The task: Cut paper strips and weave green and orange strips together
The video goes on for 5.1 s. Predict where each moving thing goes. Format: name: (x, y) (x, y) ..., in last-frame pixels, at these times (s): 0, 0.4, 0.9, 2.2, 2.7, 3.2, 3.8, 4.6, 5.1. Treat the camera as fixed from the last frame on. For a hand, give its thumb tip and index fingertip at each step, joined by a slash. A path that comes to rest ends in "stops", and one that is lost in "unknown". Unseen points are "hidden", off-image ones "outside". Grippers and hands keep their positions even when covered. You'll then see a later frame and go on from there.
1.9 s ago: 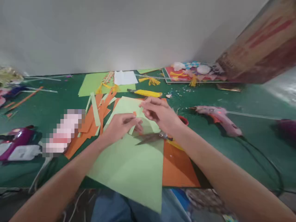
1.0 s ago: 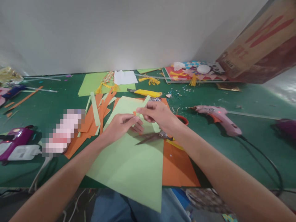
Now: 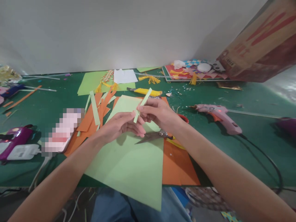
light green paper strip: (142, 105) (139, 105) (143, 102) (144, 101) (144, 102) (142, 104) (131, 123) (133, 121) (138, 123)
left hand: (138, 112)/(141, 125) (138, 112)/(140, 124) (140, 113)/(141, 125) (137, 116)/(142, 125) (138, 117)/(140, 127) (138, 117)/(141, 127) (139, 116)/(140, 128) (139, 115)/(139, 127) (106, 100)/(108, 98)
right hand: (136, 108)/(142, 112) (135, 112)/(139, 116) (135, 110)/(140, 114) (133, 111)/(143, 115) (135, 107)/(146, 112) (136, 107)/(149, 113) (138, 105)/(147, 111) (134, 106)/(145, 114) (138, 111)/(146, 117)

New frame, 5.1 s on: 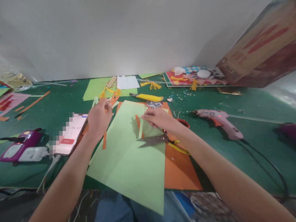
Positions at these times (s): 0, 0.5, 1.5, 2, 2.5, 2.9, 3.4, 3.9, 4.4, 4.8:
orange paper strip: (105, 137) (107, 133) (107, 127) (129, 128) (146, 109) (151, 107) (151, 113) (139, 123) stops
left hand: (111, 105)/(113, 104) (107, 113)/(109, 104) (113, 108)/(116, 99) (138, 121)/(135, 110) (137, 121)/(135, 118) (136, 118)/(134, 122) (136, 114)/(135, 118) (134, 117)/(134, 108) (135, 117)/(137, 112) (136, 116)/(137, 116)
right hand: (140, 116)/(149, 122) (144, 112)/(143, 109) (143, 115)/(141, 113) (138, 111)/(149, 120) (159, 89)/(158, 98) (172, 78)/(168, 95) (149, 99)/(160, 113) (134, 117)/(141, 127) (133, 118)/(149, 124) (133, 119)/(147, 125)

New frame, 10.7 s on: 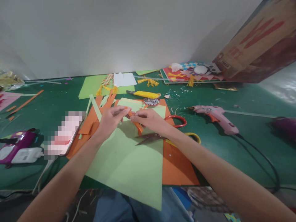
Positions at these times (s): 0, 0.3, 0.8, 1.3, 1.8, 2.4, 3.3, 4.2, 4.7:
orange paper strip: (136, 122) (135, 122) (136, 122) (136, 122) (135, 122) (135, 122) (131, 118) (131, 118) (129, 116)
left hand: (132, 108)/(133, 110) (132, 109)/(133, 110) (131, 109)/(133, 110) (132, 108)/(133, 110) (131, 109)/(133, 110) (130, 109)/(133, 111) (131, 108)/(131, 112) (132, 109)/(131, 112) (127, 105)/(126, 109)
right hand: (130, 115)/(143, 123) (130, 115)/(144, 122) (130, 115)/(143, 123) (130, 116)/(144, 122) (130, 116)/(142, 124) (130, 119)/(139, 126) (129, 122)/(140, 127) stops

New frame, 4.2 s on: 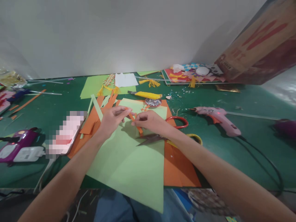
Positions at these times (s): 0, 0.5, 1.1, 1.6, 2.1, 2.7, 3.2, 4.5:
orange paper strip: (133, 118) (131, 117) (129, 115) (131, 116) (139, 117) (137, 117) (136, 116) (126, 109)
left hand: (133, 109)/(133, 112) (129, 105)/(128, 109) (124, 103)/(123, 106) (124, 103)/(126, 105) (133, 110)/(136, 107) (132, 111)/(132, 111) (133, 112)/(133, 111) (117, 101)/(116, 105)
right hand: (131, 123)/(141, 128) (130, 124)/(140, 128) (131, 123)/(142, 127) (130, 118)/(135, 127) (134, 113)/(137, 119) (133, 114)/(136, 121) (134, 115)/(136, 121) (135, 115)/(139, 121)

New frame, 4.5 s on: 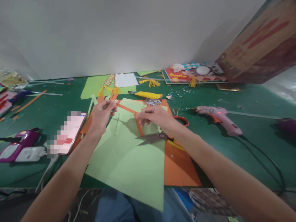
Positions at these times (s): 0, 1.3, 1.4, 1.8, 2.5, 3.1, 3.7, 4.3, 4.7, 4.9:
orange paper strip: (127, 109) (129, 106) (129, 106) (133, 117) (132, 124) stops
left hand: (117, 101)/(116, 105) (115, 100)/(115, 105) (115, 100)/(115, 106) (117, 107)/(119, 106) (87, 96)/(87, 92) (100, 110)/(104, 100) (105, 110)/(105, 102) (104, 108)/(104, 99) (109, 110)/(112, 112) (109, 110)/(111, 114)
right hand: (136, 115)/(139, 121) (140, 108)/(144, 114) (140, 108)/(144, 114) (144, 111)/(150, 118) (147, 103)/(148, 118) (145, 109)/(142, 101) (143, 111)/(141, 107) (142, 113)/(139, 111) (142, 115)/(139, 115) (142, 113)/(139, 114)

